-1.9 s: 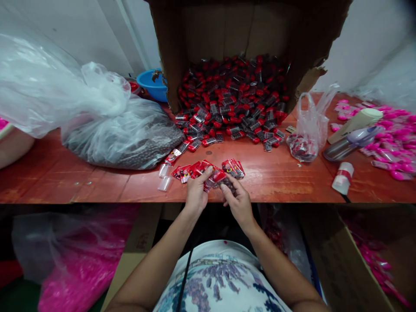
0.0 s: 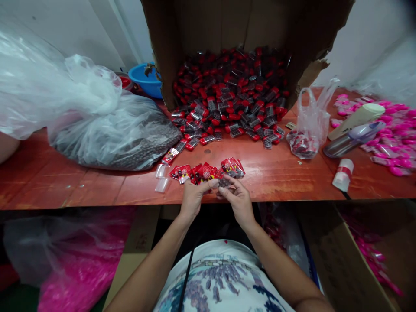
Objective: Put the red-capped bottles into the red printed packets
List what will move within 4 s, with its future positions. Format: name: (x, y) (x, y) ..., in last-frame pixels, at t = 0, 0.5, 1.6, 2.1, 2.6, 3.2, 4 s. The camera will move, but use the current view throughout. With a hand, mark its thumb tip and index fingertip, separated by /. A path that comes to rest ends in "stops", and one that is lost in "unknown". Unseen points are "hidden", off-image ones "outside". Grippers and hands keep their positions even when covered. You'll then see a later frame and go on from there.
stack of red printed packets: (204, 173) (207, 177) (204, 172) (204, 175) (206, 182) (204, 181) (203, 175)
red-capped bottle: hidden hidden (254, 132) (251, 161) (256, 167) (226, 179) (226, 181)
left hand: (218, 181)/(212, 176) (221, 185)/(217, 179) (209, 167)/(207, 164) (208, 168)/(205, 165) (209, 172)/(207, 171) (215, 174)/(210, 173) (220, 179)/(214, 174)
right hand: (222, 190)/(223, 176) (216, 190)/(219, 181) (250, 138)/(248, 132) (250, 165)/(248, 161) (254, 173)/(254, 164) (229, 188)/(228, 176) (227, 190)/(224, 177)

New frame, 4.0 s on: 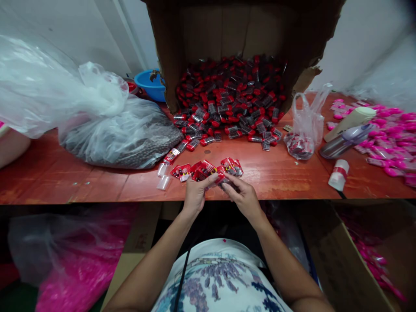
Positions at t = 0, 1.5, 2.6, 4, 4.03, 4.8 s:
red-capped bottle: hidden hidden (255, 136) (221, 177) (221, 178) (224, 180)
left hand: (218, 175)/(212, 171) (218, 180)/(214, 172) (210, 169)/(206, 166) (211, 167)/(207, 167) (211, 167)/(207, 167) (219, 176)/(213, 170)
right hand: (225, 186)/(222, 174) (220, 187)/(219, 174) (253, 150)/(248, 143) (220, 186)/(221, 172) (220, 185)/(222, 172) (222, 186)/(225, 178)

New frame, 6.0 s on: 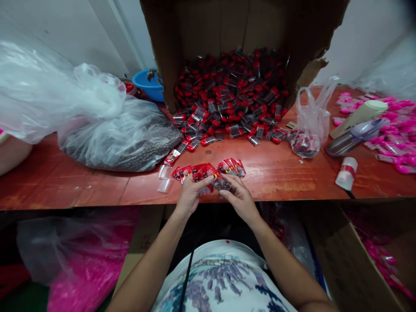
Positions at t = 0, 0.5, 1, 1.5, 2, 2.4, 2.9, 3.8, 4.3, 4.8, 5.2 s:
stack of red printed packets: (203, 172) (194, 180) (202, 179) (201, 170) (205, 174) (197, 171) (197, 170) (206, 172) (208, 175) (200, 185) (199, 180)
red-capped bottle: (221, 183) (213, 175) hidden hidden hidden hidden hidden hidden hidden hidden hidden
red-capped bottle: hidden hidden hidden (252, 136) (244, 167) (224, 178) (225, 179) (225, 185) (225, 181) (216, 176) hidden
left hand: (214, 178)/(211, 172) (203, 179)/(200, 174) (211, 177)/(208, 173) (211, 166)/(208, 165) (209, 166)/(208, 166) (209, 167)/(204, 166) (212, 169)/(207, 166) (221, 183)/(215, 177) (221, 185)/(217, 177) (208, 183)/(206, 178) (207, 179)/(205, 176)
right hand: (222, 190)/(221, 174) (219, 180)/(222, 171) (217, 178)/(212, 170) (249, 143)/(249, 135) (244, 170)/(245, 159) (230, 186)/(230, 173) (230, 189)/(229, 177) (228, 189)/(227, 180) (226, 188)/(228, 178) (221, 181)/(223, 176) (213, 184)/(210, 174)

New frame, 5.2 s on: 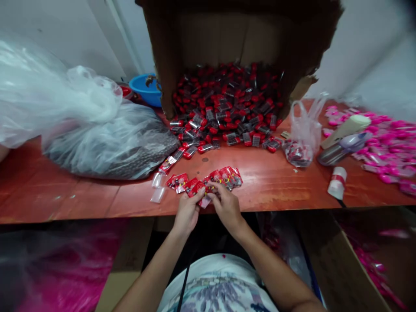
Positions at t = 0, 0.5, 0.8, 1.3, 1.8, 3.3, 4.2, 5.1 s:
stack of red printed packets: (197, 190) (199, 176) (203, 181) (203, 185) (203, 185) (207, 188) (200, 185) (204, 188)
red-capped bottle: hidden (245, 136) (246, 143) (251, 180) (224, 190) (228, 200) (222, 196) (225, 197)
red-capped bottle: hidden (256, 139) (256, 139) (264, 176) (271, 183) stops
left hand: (206, 190)/(203, 185) (211, 174)/(206, 172) (207, 174)/(204, 173) (206, 176)/(205, 177) (210, 177)/(207, 178) (222, 194)/(215, 186) (213, 191)/(207, 185) (220, 198)/(213, 187)
right hand: (212, 194)/(208, 183) (243, 151)/(237, 141) (247, 152)/(243, 145) (254, 180)/(249, 175) (224, 195)/(224, 185) (221, 203)/(227, 194) (225, 203)/(223, 193) (230, 203)/(228, 195)

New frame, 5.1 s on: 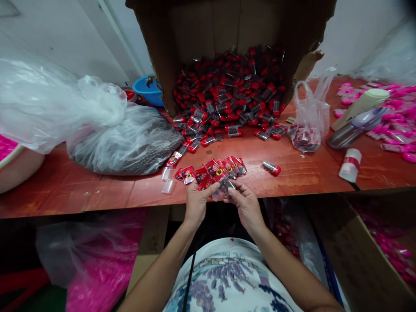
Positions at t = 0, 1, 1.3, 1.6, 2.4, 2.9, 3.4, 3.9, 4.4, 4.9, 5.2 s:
stack of red printed packets: (205, 177) (205, 181) (207, 182) (197, 184) (207, 179) (208, 177) (211, 182) (212, 182) (207, 177) stops
red-capped bottle: (224, 183) (221, 185) (220, 185) (215, 175) hidden hidden hidden hidden hidden hidden hidden
red-capped bottle: (271, 167) (271, 167) (271, 167) (271, 167) (271, 167) (269, 168) (255, 172) (231, 181) (226, 182) (229, 183) (232, 182)
left hand: (220, 184)/(214, 175) (217, 188)/(212, 179) (219, 191)/(215, 181) (207, 185)/(203, 178) (215, 184)/(211, 176) (215, 174)/(211, 172) (214, 171)/(211, 170) (218, 172)/(215, 170) (217, 171)/(212, 169) (218, 172)/(212, 168) (223, 178)/(215, 169)
right hand: (230, 189)/(229, 182) (225, 192)/(224, 184) (223, 190)/(221, 182) (219, 176)/(221, 170) (222, 183)/(216, 173) (267, 169)/(268, 163) (254, 176)/(251, 166) (233, 187)/(231, 173) (229, 189)/(227, 174) (231, 187)/(230, 177) (233, 186)/(233, 176)

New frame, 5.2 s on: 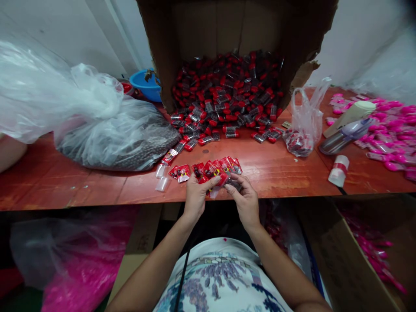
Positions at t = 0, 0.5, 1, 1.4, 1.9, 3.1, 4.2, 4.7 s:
stack of red printed packets: (204, 173) (206, 176) (203, 175) (202, 177) (203, 177) (200, 179) (199, 188) (193, 185)
red-capped bottle: (229, 181) (229, 182) (224, 185) (220, 185) (219, 187) (219, 185) (212, 191) (206, 176)
left hand: (219, 178)/(211, 168) (221, 181)/(213, 172) (219, 187)/(210, 173) (216, 183)/(208, 171) (217, 185)/(209, 178) (218, 183)/(211, 176) (211, 192)/(207, 191) (203, 191)/(190, 172)
right hand: (229, 186)/(230, 176) (229, 186)/(230, 177) (219, 192)/(221, 182) (222, 193)/(220, 179) (221, 194)/(219, 185) (221, 191)/(223, 182) (214, 196)/(217, 190) (207, 186)/(217, 160)

